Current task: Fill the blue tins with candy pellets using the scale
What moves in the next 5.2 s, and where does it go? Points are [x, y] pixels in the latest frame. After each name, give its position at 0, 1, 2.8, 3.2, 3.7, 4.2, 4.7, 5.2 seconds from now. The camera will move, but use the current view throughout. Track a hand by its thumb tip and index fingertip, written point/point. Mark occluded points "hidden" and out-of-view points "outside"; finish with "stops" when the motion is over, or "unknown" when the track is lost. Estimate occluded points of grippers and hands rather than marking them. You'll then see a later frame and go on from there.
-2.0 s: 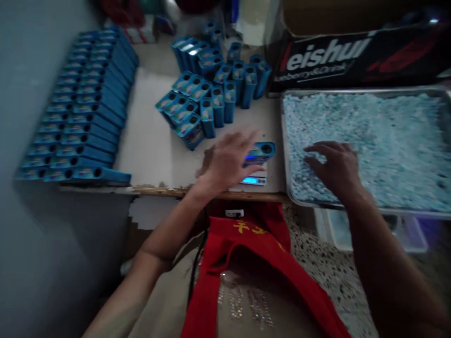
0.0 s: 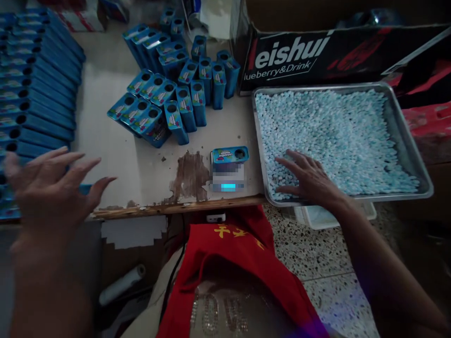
blue candy tin: [230, 160] [230, 160] [258, 117] [217, 153] [220, 156] stops
right hand: [278, 184]/[274, 159] [292, 153]/[292, 152] unknown

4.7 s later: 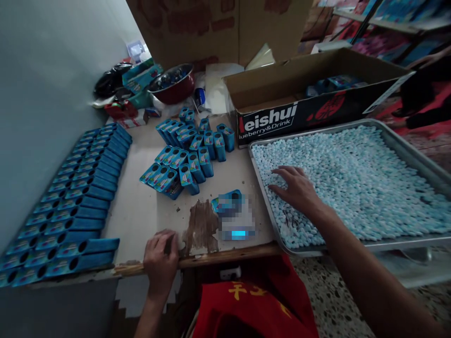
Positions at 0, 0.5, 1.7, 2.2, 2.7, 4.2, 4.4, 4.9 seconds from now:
blue candy tin: [228, 203] [228, 203] [228, 203] [228, 203] [244, 196] [241, 212] stops
left hand: [174, 235]/[176, 235] [174, 235]/[176, 236] [180, 231]/[179, 231] [193, 229]/[182, 220] [241, 197]/[237, 188] [191, 227]/[182, 216] [178, 225]/[173, 216] [179, 224]/[177, 219]
right hand: [272, 184]/[271, 174] [282, 181]/[279, 181] [306, 165]/[314, 166] [292, 174]/[297, 173] [278, 171]/[281, 180] [294, 183]/[292, 172] [292, 180]/[290, 173] [279, 181]/[286, 179]

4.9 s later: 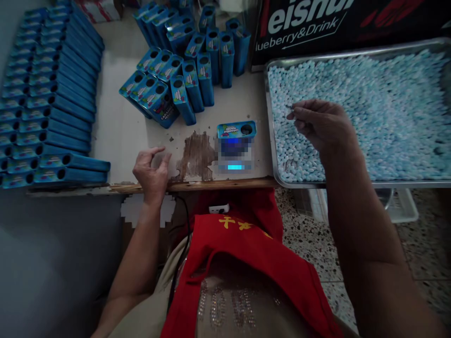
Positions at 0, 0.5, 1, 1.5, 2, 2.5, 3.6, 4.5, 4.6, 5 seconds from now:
blue candy tin: [236, 137] [236, 137] [236, 137] [236, 137] [236, 137] [143, 127] [240, 123] [266, 122] [264, 122] [249, 114]
left hand: [167, 155]/[163, 150] [166, 154]/[165, 151] [170, 156]/[168, 153] [201, 138]/[194, 132] [250, 143]/[249, 106] [155, 132]/[151, 109] [236, 128]/[247, 112] [260, 129]/[265, 116] [261, 130]/[265, 116] [265, 126]/[257, 110]
right hand: [286, 111]/[295, 110] [285, 107]/[292, 105] [233, 130]/[243, 123] [300, 126]/[309, 125] [288, 138]/[287, 122] [284, 140]/[281, 133] [235, 124]/[237, 116] [268, 120]/[266, 121] [269, 121]/[266, 118] [258, 110]/[252, 108]

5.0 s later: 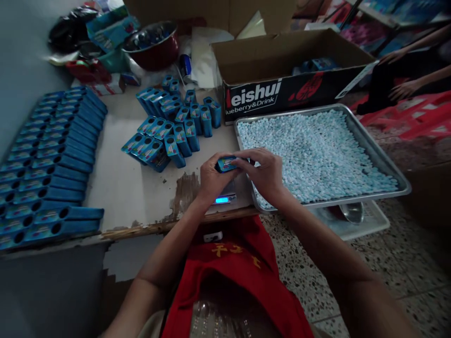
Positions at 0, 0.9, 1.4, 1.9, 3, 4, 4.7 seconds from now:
blue candy tin: [227, 164] [79, 202] [85, 201] stops
blue candy tin: [175, 151] [175, 155] [222, 178] stops
blue candy tin: [156, 156] [156, 156] [156, 156] [156, 156] [185, 170] [162, 163] [162, 163]
left hand: [242, 168]/[234, 157] [90, 198]/[91, 187] [109, 179]/[97, 170] [140, 118]/[152, 127] [186, 181]/[184, 168] [173, 175]/[176, 171] [204, 179]/[206, 177]
right hand: [234, 158]/[230, 157] [181, 148]/[178, 154] [225, 180]/[229, 183] [278, 181]/[270, 165] [277, 161]/[281, 159] [273, 160]/[277, 161] [270, 164]/[273, 164]

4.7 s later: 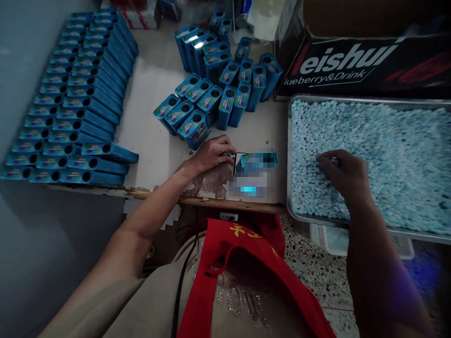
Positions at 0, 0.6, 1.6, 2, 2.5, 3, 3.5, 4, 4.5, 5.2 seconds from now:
single pale candy pellet: hidden [229, 149] hidden hidden [259, 122] [258, 123] [186, 154] [181, 165] hidden hidden
left hand: [232, 158]/[235, 156] [227, 149]/[229, 149] [217, 148]/[221, 151] [216, 145]/[222, 148] [256, 124]/[256, 124] [250, 126]/[254, 127] [183, 156]/[183, 156] [181, 167]/[181, 167] [242, 152]/[251, 156] [252, 135]/[268, 139]

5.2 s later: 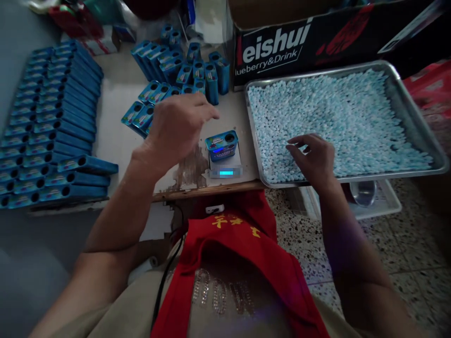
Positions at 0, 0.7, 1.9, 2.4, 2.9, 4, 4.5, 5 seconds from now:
blue candy tin: [222, 146] [229, 143] [103, 157] hidden hidden hidden hidden hidden
blue candy tin: [160, 130] [160, 130] [201, 128] [231, 149] [230, 150] [247, 132] [267, 129] [230, 134]
handful of pale blue candy pellets: hidden hidden hidden hidden hidden [298, 107] [292, 116] hidden
left hand: [203, 120]/[221, 122] [229, 156]/[232, 129] [100, 157]/[99, 146] [98, 155]/[99, 136] unknown
right hand: [286, 147]/[284, 145] [276, 149]/[273, 148] [198, 127]/[203, 131] [235, 148]/[234, 145] [279, 159]/[277, 146] [313, 76]/[275, 92] [298, 66]/[284, 78] [291, 120]/[297, 116]

